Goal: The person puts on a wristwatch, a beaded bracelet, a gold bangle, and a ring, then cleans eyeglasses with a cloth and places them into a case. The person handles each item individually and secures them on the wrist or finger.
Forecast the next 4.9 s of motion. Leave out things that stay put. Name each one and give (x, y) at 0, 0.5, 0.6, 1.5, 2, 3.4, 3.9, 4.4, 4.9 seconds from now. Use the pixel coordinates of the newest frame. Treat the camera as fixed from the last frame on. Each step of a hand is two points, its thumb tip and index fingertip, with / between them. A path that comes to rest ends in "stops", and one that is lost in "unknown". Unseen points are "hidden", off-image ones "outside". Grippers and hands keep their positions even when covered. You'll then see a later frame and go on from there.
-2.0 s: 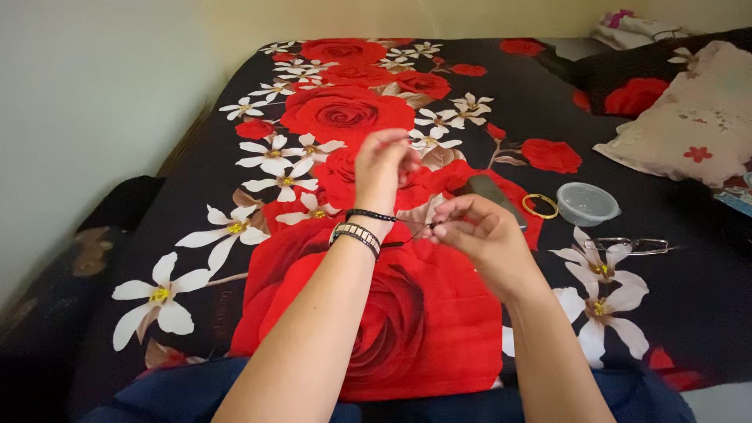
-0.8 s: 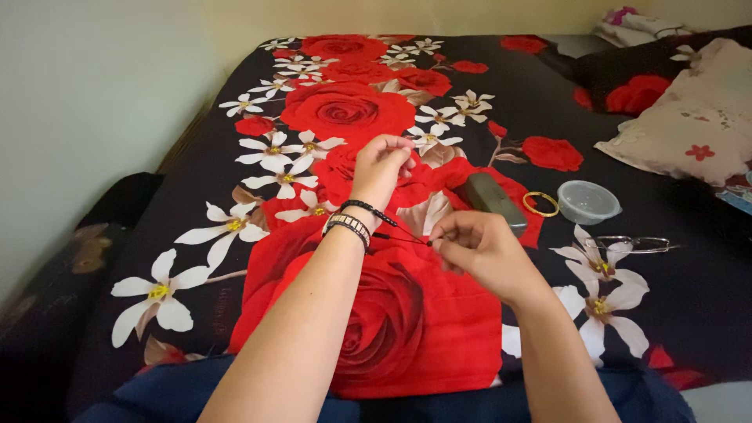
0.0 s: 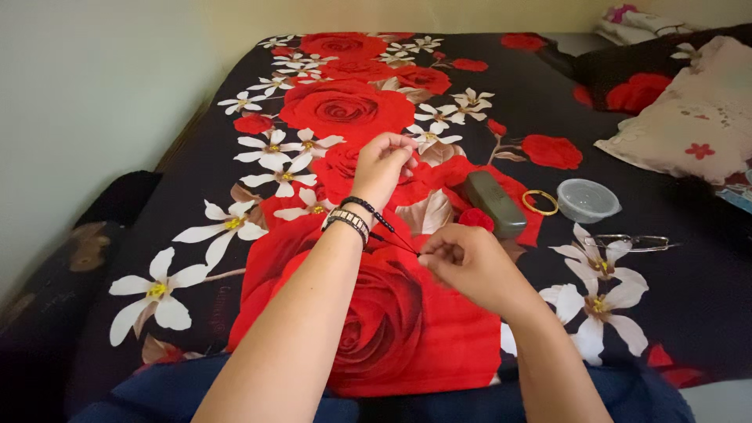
right hand: (424, 262)/(426, 258) (427, 264)/(421, 255) (424, 264)/(420, 256) (419, 271)/(410, 263) (405, 284)/(404, 277) (398, 271)/(387, 270) (413, 274)/(390, 277) (416, 272)/(391, 274) (408, 277)/(389, 278)

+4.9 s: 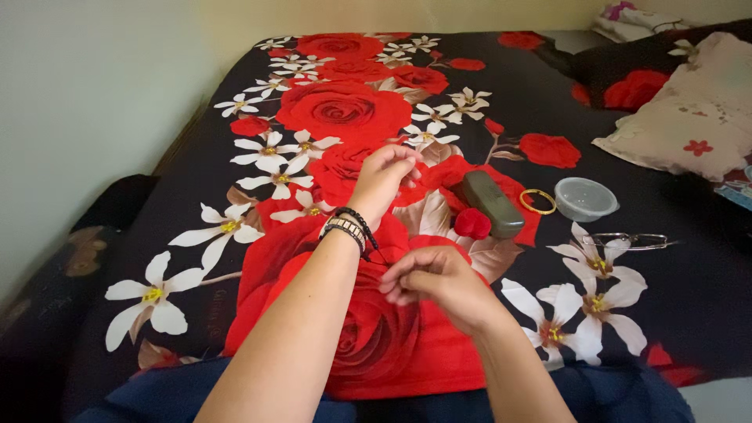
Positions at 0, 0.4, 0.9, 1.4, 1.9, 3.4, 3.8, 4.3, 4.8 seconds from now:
black beaded bracelet: (355, 216) (357, 217) (356, 216) (353, 217) (356, 220) (366, 222) (369, 221) stops
left hand: (411, 159)/(419, 160) (415, 159)/(423, 160) (412, 158)/(422, 158) (409, 164)/(420, 165) (413, 168)/(422, 169) (417, 174)/(428, 171) (418, 173)/(428, 171) (420, 172)/(429, 174) (425, 172)/(432, 174)
right hand: (407, 279)/(388, 279) (393, 281)/(378, 276) (393, 290)/(370, 281) (410, 294)/(377, 278) (412, 294)/(378, 273) (398, 266)/(398, 268) (398, 262)/(400, 263) (400, 258)/(403, 263) (403, 257)/(407, 262)

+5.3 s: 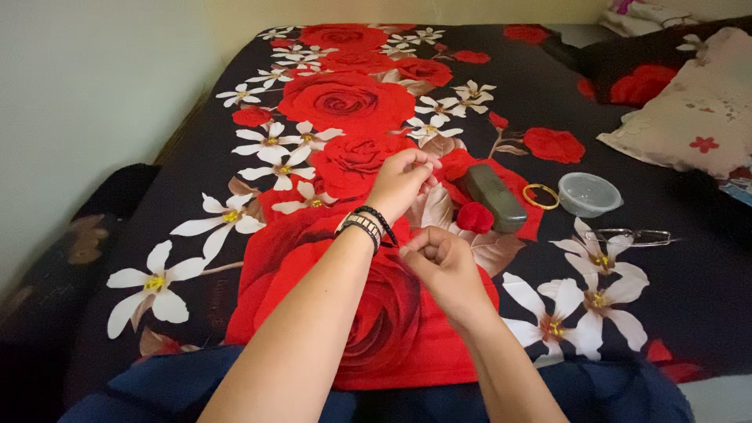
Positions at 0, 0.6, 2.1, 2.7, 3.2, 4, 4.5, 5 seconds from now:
black beaded bracelet: (375, 214) (374, 213) (377, 211) (375, 210) (369, 208) (369, 209) (372, 211) (490, 254)
left hand: (429, 165)/(437, 168) (425, 162)/(436, 164) (424, 165)/(435, 166) (422, 165)/(434, 164) (412, 162)/(426, 160) (413, 165)/(426, 163) (415, 169)/(426, 167) (445, 188)/(456, 186)
right hand: (400, 251)/(405, 254) (408, 251)/(408, 244) (407, 241)/(406, 242) (418, 242)/(408, 244) (428, 249)/(413, 244) (427, 269)/(396, 245) (428, 265)/(407, 252) (488, 237)/(477, 214)

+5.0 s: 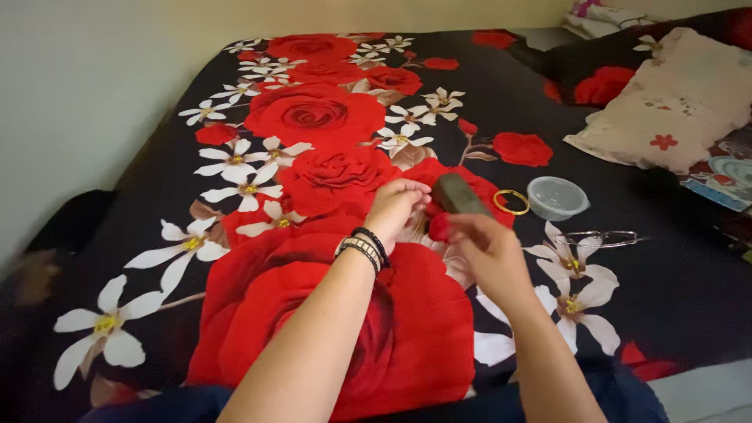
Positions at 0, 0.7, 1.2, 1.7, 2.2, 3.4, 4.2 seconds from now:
gold bangle: (511, 202) (511, 202) (519, 202) (522, 208) (488, 198) (454, 211) (478, 231)
left hand: (418, 194)/(428, 192) (496, 229)/(495, 212) (497, 237)/(498, 214) (491, 248)/(503, 210) (453, 214)/(457, 173) (435, 218)/(440, 217) (468, 231)/(470, 243)
right hand: (461, 243)/(449, 221) (516, 230)/(511, 205) (506, 230)/(504, 211) (512, 227)/(513, 222) (493, 220)/(493, 212) (462, 219)/(471, 200) (489, 226)/(483, 209)

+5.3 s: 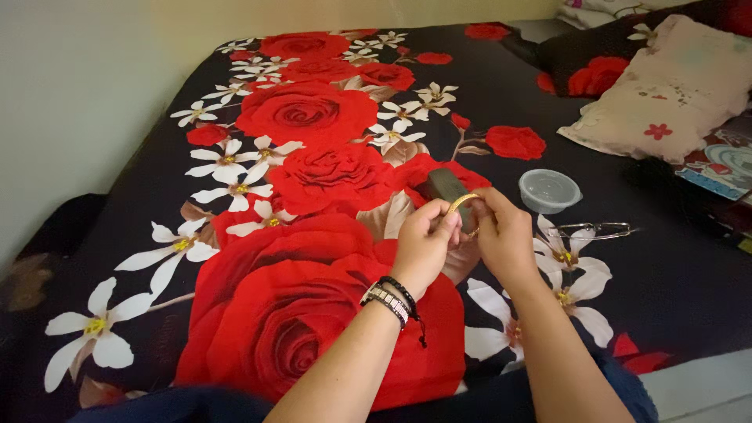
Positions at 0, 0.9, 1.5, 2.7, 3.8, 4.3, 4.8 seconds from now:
gold bangle: (465, 215) (461, 210) (457, 214) (455, 209) (481, 228) (465, 235) (442, 249)
left hand: (456, 213)/(460, 226) (439, 198)/(455, 204) (442, 196)/(449, 199) (424, 189)/(437, 194) (474, 220)/(483, 218) (455, 226)/(463, 225) (427, 236)/(436, 235)
right hand: (477, 204)/(474, 197) (476, 195)/(467, 187) (469, 196)/(460, 189) (478, 187)/(473, 182) (530, 162)/(510, 144) (493, 168)/(488, 152) (455, 178)/(445, 165)

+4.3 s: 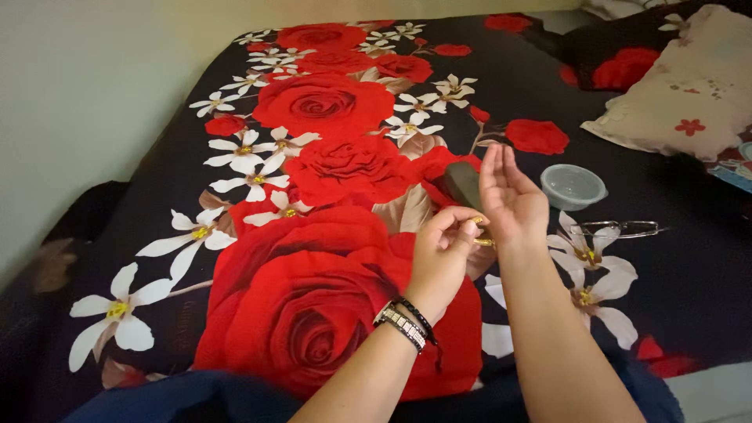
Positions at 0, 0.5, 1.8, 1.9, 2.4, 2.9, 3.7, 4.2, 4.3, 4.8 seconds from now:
gold bangle: (484, 233) (460, 246) (442, 245) (448, 248) (465, 257) hidden hidden hidden hidden (459, 250)
left hand: (474, 223)/(483, 222) (444, 232)/(453, 232) (438, 245)/(436, 239) (442, 247)/(442, 240) (466, 256)/(466, 254) (458, 251)/(464, 251) (460, 246)/(457, 243) (432, 210)/(380, 201) (408, 202)/(372, 196) (454, 246)/(450, 240)
right hand: (514, 164)/(508, 148) (473, 174)/(463, 161) (415, 193)/(396, 189) (409, 200)/(393, 190) (417, 202)/(394, 192) (422, 201)/(390, 196) (416, 204)/(390, 199) (420, 200)/(385, 202) (405, 209)/(386, 204) (396, 212)/(389, 204)

